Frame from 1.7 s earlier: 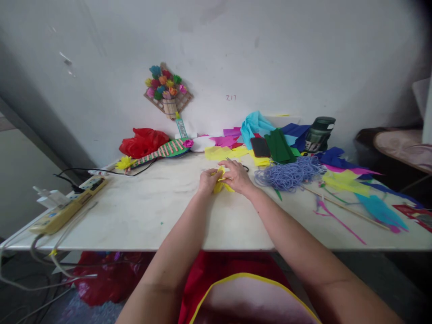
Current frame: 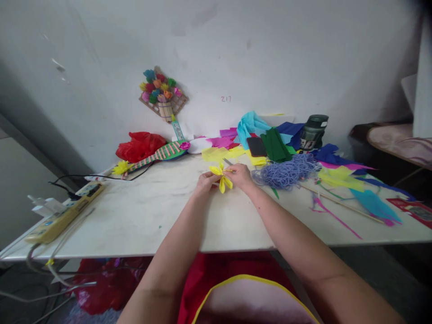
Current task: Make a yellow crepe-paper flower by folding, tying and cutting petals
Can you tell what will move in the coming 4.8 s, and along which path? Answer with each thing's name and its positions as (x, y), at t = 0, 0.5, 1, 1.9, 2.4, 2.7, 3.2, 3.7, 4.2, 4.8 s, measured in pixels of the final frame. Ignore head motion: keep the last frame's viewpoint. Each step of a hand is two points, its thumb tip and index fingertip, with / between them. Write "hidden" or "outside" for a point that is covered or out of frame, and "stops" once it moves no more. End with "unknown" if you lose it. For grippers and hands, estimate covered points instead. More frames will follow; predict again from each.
right hand: (223, 171)/(224, 172) (224, 169)/(226, 174) (233, 160)/(230, 165) (229, 166)/(230, 168) (231, 168)/(230, 170) (232, 168)/(231, 171) (233, 168)/(230, 167) (232, 169)/(227, 169) stops

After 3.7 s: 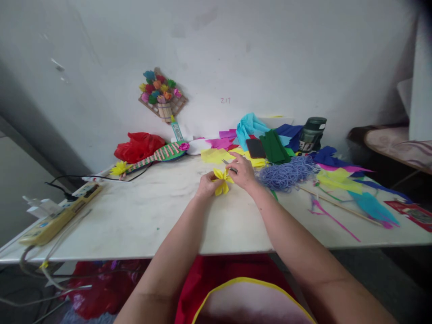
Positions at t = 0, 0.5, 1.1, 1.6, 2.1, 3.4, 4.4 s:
right hand: (231, 171)/(226, 170) (229, 172)/(227, 174) (229, 172)/(227, 172) (229, 176)/(226, 175) (227, 174)/(224, 176) (227, 176)/(223, 175) (227, 175)/(220, 178)

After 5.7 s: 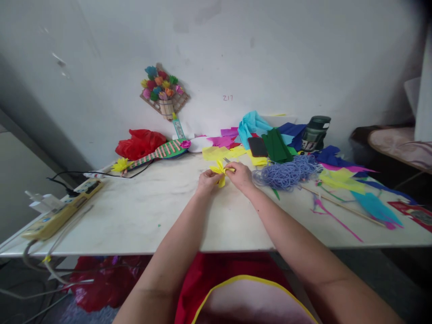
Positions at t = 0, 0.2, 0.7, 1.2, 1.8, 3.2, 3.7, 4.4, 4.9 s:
right hand: (228, 171)/(225, 169) (227, 171)/(225, 172) (227, 165)/(225, 165) (228, 166)/(225, 164) (226, 170)/(223, 169) (221, 176)/(219, 177) (234, 165)/(229, 163) (229, 167)/(228, 167) (229, 167)/(229, 168)

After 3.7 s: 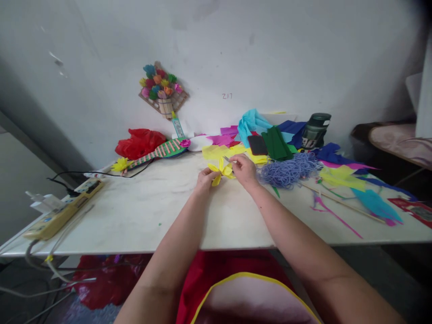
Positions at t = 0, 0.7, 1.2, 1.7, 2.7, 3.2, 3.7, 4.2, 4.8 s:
yellow crepe-paper flower: (221, 171) (222, 173) (224, 173) (225, 173) (226, 175) (226, 176) (227, 177) (225, 178) (220, 184)
right hand: (234, 164)/(229, 161) (229, 165)/(228, 165) (229, 166)/(229, 167) (230, 168)/(229, 169) (231, 170)/(229, 169) (230, 173)/(228, 172) (231, 174)/(231, 177) (230, 174)/(228, 176) (225, 179)/(225, 182)

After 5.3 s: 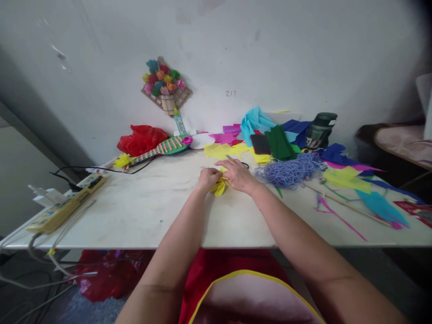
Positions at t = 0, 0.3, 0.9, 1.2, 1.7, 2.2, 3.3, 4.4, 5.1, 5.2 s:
yellow crepe-paper flower: (221, 183) (220, 182) (222, 174) (225, 170) (225, 170) (223, 168) (223, 171) stops
left hand: (220, 175)/(220, 178) (219, 175)/(219, 178) (217, 163)/(221, 169) (226, 172)/(226, 171) (227, 172)/(225, 173) (225, 171)/(223, 171) (223, 172)/(222, 172) (224, 174)/(225, 172) stops
right hand: (227, 177)/(222, 180) (225, 178)/(224, 181) (226, 171)/(226, 173) (229, 166)/(229, 168) (230, 168)/(229, 170) (228, 169)/(226, 173) (233, 161)/(232, 161) (230, 166)/(230, 161) (232, 167)/(232, 161) (232, 166)/(233, 160)

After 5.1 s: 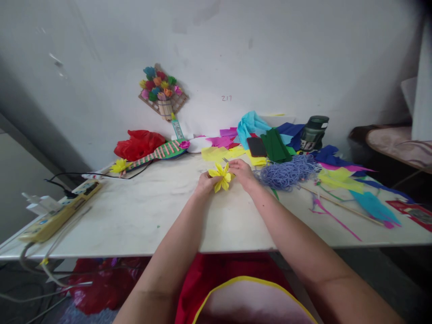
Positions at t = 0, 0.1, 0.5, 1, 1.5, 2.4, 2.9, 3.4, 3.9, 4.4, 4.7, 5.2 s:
yellow crepe-paper flower: (221, 176) (221, 176) (223, 177) (222, 175) (223, 174) (222, 174) (223, 175) (223, 176) (223, 176) (222, 184) (220, 185) (220, 186)
left hand: (223, 178)/(222, 175) (223, 178)/(222, 175) (224, 178)/(223, 176) (223, 177)/(222, 174) (222, 176)/(220, 175) (222, 175)/(221, 173) (224, 176)/(223, 175) (225, 176)/(224, 176) (224, 176)/(223, 174) (217, 168)/(220, 174) (220, 173)/(219, 176) (220, 174)/(221, 174)
right hand: (229, 170)/(229, 164) (229, 170)/(230, 164) (229, 171)/(231, 165) (229, 169)/(232, 167) (229, 167)/(228, 169) (227, 170)/(229, 170) (229, 171)/(228, 171) (228, 173)/(231, 175) (228, 173)/(228, 174) (225, 177)/(225, 178) (224, 178)/(222, 179) (222, 177)/(222, 180)

